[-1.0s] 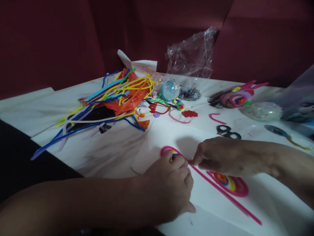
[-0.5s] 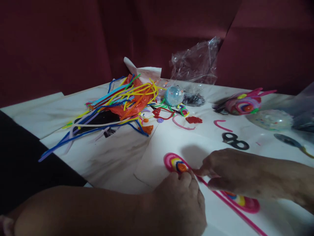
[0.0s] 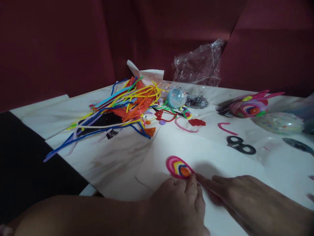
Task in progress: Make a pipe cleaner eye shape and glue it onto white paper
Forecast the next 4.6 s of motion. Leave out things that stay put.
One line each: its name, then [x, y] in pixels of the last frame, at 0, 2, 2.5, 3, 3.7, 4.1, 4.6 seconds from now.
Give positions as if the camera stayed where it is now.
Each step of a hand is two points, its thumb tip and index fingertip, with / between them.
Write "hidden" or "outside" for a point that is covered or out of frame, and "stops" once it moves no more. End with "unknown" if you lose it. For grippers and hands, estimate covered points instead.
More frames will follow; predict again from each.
long hot-pink pipe cleaner: [192, 172] [178, 158] [180, 162] [185, 166] [182, 163] stops
left hand: [211, 231]/[200, 186] [163, 157]/[161, 160] [167, 181]/[175, 169] [185, 185]/[172, 167] [171, 171]/[166, 169] [172, 175]/[166, 169] [172, 181]/[167, 172]

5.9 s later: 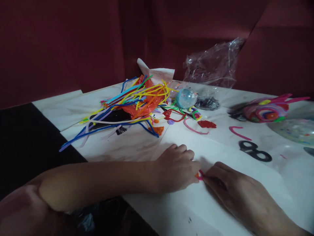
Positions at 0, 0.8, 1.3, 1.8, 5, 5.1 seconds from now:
long hot-pink pipe cleaner: [201, 174] [210, 182] [210, 181] [210, 182] [191, 164] [194, 165]
left hand: [199, 180]/[192, 170] [198, 180]/[197, 183] [203, 178]/[199, 179] [203, 178]/[201, 178] [183, 221]/[182, 172] [189, 222]/[185, 168]
right hand: [212, 177]/[209, 184] [222, 183]/[217, 189] [221, 184]/[222, 195] [225, 188]/[224, 198] unknown

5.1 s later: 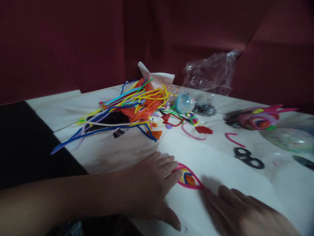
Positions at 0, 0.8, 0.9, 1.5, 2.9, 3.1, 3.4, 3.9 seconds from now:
left hand: [184, 232]/[181, 174] [192, 235]/[195, 177] outside/[199, 180] outside/[195, 185] [198, 232]/[200, 212] [187, 215]/[192, 193] [187, 223]/[192, 194] outside/[185, 181]

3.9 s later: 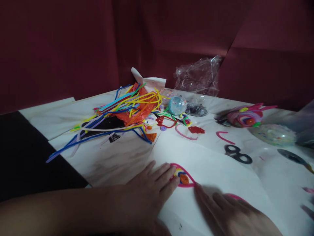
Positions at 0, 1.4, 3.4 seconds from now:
left hand: outside/[180, 180] [186, 226]/[178, 167] [190, 232]/[186, 172]

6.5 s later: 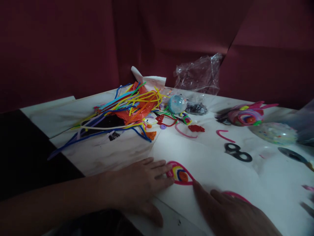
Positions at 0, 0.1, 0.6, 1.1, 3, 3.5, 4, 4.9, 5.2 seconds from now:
long hot-pink pipe cleaner: [185, 169] [184, 169] [185, 169] [185, 169] [186, 170] [192, 177] stops
left hand: [166, 228]/[176, 181] [166, 222]/[176, 177] [169, 213]/[172, 171] [167, 208]/[172, 169] [184, 173]/[182, 160] [193, 183]/[194, 175] [193, 182]/[195, 180] stops

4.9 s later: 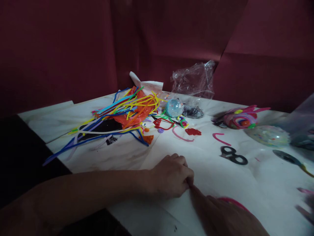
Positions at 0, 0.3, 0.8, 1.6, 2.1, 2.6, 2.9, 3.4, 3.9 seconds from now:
long hot-pink pipe cleaner: [188, 181] [188, 182] [185, 176] [179, 170] [180, 172] [180, 171] [181, 173] [196, 188] [196, 190]
left hand: [189, 185]/[191, 186] [190, 185]/[191, 184] [174, 228]/[178, 172] outside/[193, 188] outside/[195, 190] outside/[188, 192] outside/[194, 190] outside/[193, 188] outside/[194, 190]
right hand: [193, 209]/[186, 188] [209, 211]/[188, 191] [215, 215]/[193, 196] [197, 212]/[193, 199] [205, 214]/[195, 203] [201, 213]/[198, 210] [210, 212]/[195, 205] [215, 201]/[202, 208] unknown

